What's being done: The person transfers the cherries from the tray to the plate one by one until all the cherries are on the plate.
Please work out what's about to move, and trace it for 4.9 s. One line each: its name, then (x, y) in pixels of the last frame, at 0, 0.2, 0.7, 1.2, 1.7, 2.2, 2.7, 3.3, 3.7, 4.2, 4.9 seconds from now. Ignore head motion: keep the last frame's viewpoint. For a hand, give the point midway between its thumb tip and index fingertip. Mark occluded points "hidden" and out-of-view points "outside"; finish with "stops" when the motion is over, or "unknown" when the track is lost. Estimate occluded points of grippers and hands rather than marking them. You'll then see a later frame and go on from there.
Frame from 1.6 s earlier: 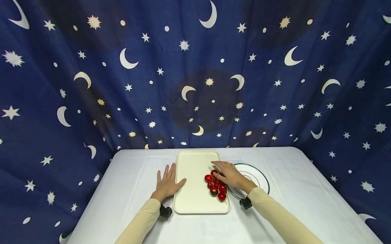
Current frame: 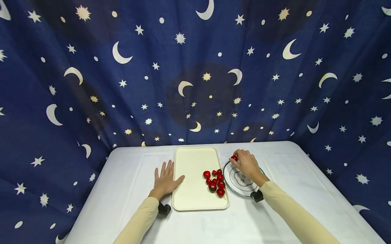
red cherry: (235, 158) (237, 162) (241, 166) (246, 170) stops
red cherry: (219, 172) (219, 172) (219, 172) (219, 172) (220, 171) (220, 170) (225, 163) (244, 162) (244, 165) hidden hidden
right hand: (239, 159) (242, 161) (242, 159) (222, 164) (222, 171) (223, 172) (228, 163) (245, 162) (244, 164) (231, 163) (225, 171)

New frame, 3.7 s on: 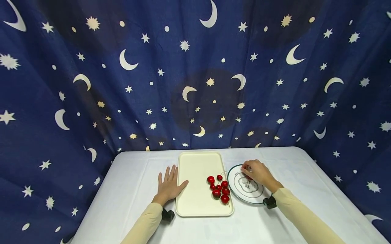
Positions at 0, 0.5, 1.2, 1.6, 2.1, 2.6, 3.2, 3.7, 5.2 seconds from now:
red cherry: (219, 178) (219, 178) (219, 178) (221, 173) (231, 168) (238, 173) hidden hidden hidden
red cherry: (211, 180) (211, 180) (211, 180) (211, 180) (211, 180) (211, 180) (211, 180) (211, 180) (221, 168)
right hand: (248, 170) (235, 168) (230, 177) (231, 172) (243, 167) (250, 170) (242, 167) (223, 169) (225, 170)

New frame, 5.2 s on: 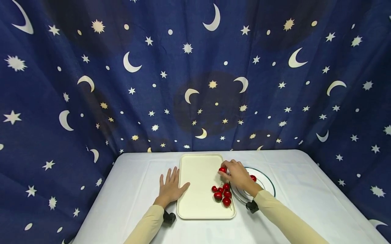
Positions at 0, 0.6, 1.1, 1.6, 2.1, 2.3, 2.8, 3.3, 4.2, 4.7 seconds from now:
red cherry: (223, 170) (241, 169) (242, 172) stops
red cherry: (214, 189) (214, 189) (214, 189) (214, 189) (214, 189) (214, 188) (215, 187) (215, 179) (232, 168) (238, 171)
right hand: (226, 172) (244, 170) (247, 172) (235, 171) (220, 184) (218, 188) (218, 190) (219, 182) (237, 170) (243, 171)

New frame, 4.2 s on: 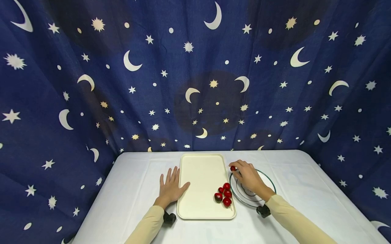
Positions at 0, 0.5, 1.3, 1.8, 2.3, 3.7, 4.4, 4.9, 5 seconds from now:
red cherry: (233, 168) (239, 171) (240, 174) hidden hidden hidden hidden hidden hidden
red cherry: (227, 186) (227, 186) (227, 186) (227, 186) (226, 185) (240, 171) stops
right hand: (238, 170) (243, 171) (241, 173) (230, 182) (229, 188) (244, 170) (246, 170) (233, 171) (230, 173)

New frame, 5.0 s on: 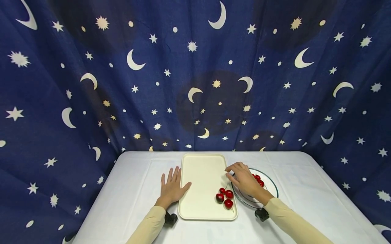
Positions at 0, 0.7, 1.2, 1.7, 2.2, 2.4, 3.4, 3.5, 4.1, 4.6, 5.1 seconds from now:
red cherry: (222, 190) (222, 190) (222, 190) (222, 191) (224, 180) (231, 174) (242, 176) stops
right hand: (232, 174) (227, 186) (226, 191) (225, 193) (228, 183) (234, 176) (246, 174) (245, 173) (233, 176) (225, 184) (223, 192)

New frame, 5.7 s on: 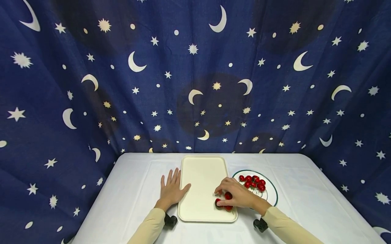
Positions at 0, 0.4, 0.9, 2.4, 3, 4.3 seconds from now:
dark red cherry: (218, 203) (219, 203) (219, 197) (239, 175) (241, 176) hidden
right hand: (223, 200) (223, 205) (223, 199) (244, 175) (246, 176) (230, 194)

